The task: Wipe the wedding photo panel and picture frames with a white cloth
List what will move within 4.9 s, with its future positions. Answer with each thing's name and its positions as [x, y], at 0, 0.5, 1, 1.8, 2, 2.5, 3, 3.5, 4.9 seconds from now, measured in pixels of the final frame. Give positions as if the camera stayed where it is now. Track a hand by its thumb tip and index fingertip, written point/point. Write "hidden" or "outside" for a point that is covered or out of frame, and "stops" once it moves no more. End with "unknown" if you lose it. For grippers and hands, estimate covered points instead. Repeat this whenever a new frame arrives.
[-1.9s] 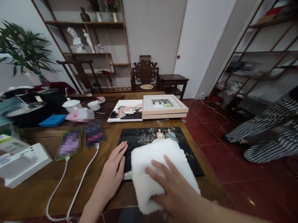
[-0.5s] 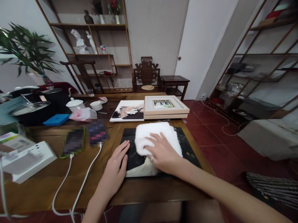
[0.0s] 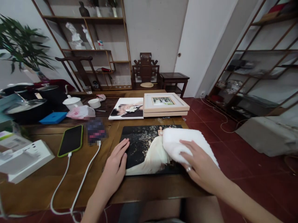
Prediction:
folded white cloth: [189, 147] [146, 154] [173, 139] [182, 134] [189, 166] [174, 125] [191, 176] [175, 124] [171, 156]
left hand: [127, 153]/[131, 143] [119, 154]/[124, 138] [131, 155]/[133, 144] stops
right hand: [184, 168]/[175, 165] [141, 182]/[133, 178] [167, 151]/[160, 148] [179, 148]/[172, 145] [194, 193]/[182, 191] [172, 136]/[167, 134] [192, 205]/[189, 206] [172, 133]/[168, 131] [169, 182]/[159, 176]

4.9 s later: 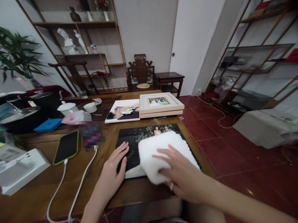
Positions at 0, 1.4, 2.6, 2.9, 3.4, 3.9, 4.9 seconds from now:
folded white cloth: [167, 155] [151, 150] [150, 171] [161, 139] [140, 131] [180, 145] [189, 168]
left hand: [127, 158]/[131, 148] [126, 158]/[131, 149] [122, 156]/[126, 142] [127, 158]/[132, 149] stops
right hand: [165, 182]/[156, 177] [141, 174]/[136, 168] [147, 205]/[140, 198] [156, 156]/[148, 152] [136, 144]/[130, 142] [180, 166]/[171, 165] [200, 194]/[190, 197]

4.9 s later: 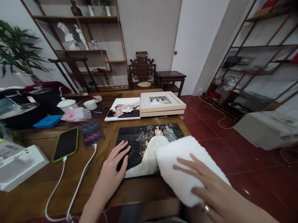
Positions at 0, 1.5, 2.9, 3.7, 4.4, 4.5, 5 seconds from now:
folded white cloth: [190, 169] [168, 133] [154, 134] [152, 141] [164, 166] [173, 152] [146, 140]
left hand: [128, 157]/[132, 148] [127, 156]/[130, 146] [128, 156]/[130, 145] [127, 156]/[130, 145] [126, 156]/[129, 145] [126, 156]/[129, 145] [120, 157]/[123, 140]
right hand: [201, 195]/[191, 198] [164, 148]/[158, 145] [151, 150]/[144, 147] [144, 159]/[138, 155] [158, 197]/[154, 191] [168, 174]/[161, 169] [140, 159]/[134, 155]

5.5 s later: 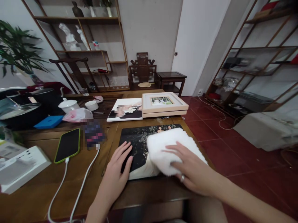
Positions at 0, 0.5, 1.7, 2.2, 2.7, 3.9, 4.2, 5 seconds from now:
folded white cloth: [175, 151] [134, 131] [176, 131] [188, 159] [174, 129] [169, 137] [171, 163] [167, 175]
right hand: [176, 174]/[167, 172] [127, 140]/[123, 141] [173, 143]/[167, 142] [192, 183]/[182, 183] [171, 141]/[166, 140] [162, 147]/[157, 144] [171, 200]/[161, 194] [162, 208]/[158, 202]

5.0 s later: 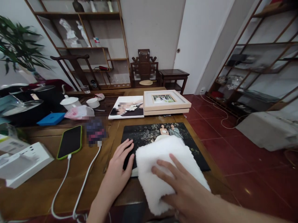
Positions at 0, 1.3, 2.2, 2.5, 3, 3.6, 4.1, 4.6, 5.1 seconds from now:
folded white cloth: [169, 173] [173, 134] [163, 133] [142, 129] [179, 127] [181, 156] [180, 131] [183, 149] [179, 133]
right hand: [164, 205]/[160, 200] [165, 148]/[159, 144] [153, 144]/[151, 142] [131, 140]/[130, 139] [173, 133]/[172, 134] [185, 178]/[176, 178] [176, 143]/[170, 142] [187, 170]/[178, 170] [176, 148]/[171, 148]

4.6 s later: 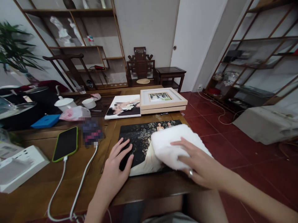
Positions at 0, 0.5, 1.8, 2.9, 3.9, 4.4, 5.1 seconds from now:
folded white cloth: [179, 146] [175, 130] [178, 154] [169, 129] [157, 124] [162, 155] [148, 160]
right hand: [183, 167]/[174, 167] [172, 146]/[167, 146] [183, 177]/[176, 177] [168, 144]/[163, 143] [147, 135]/[145, 132] [159, 183]/[152, 178] [144, 191]/[138, 187]

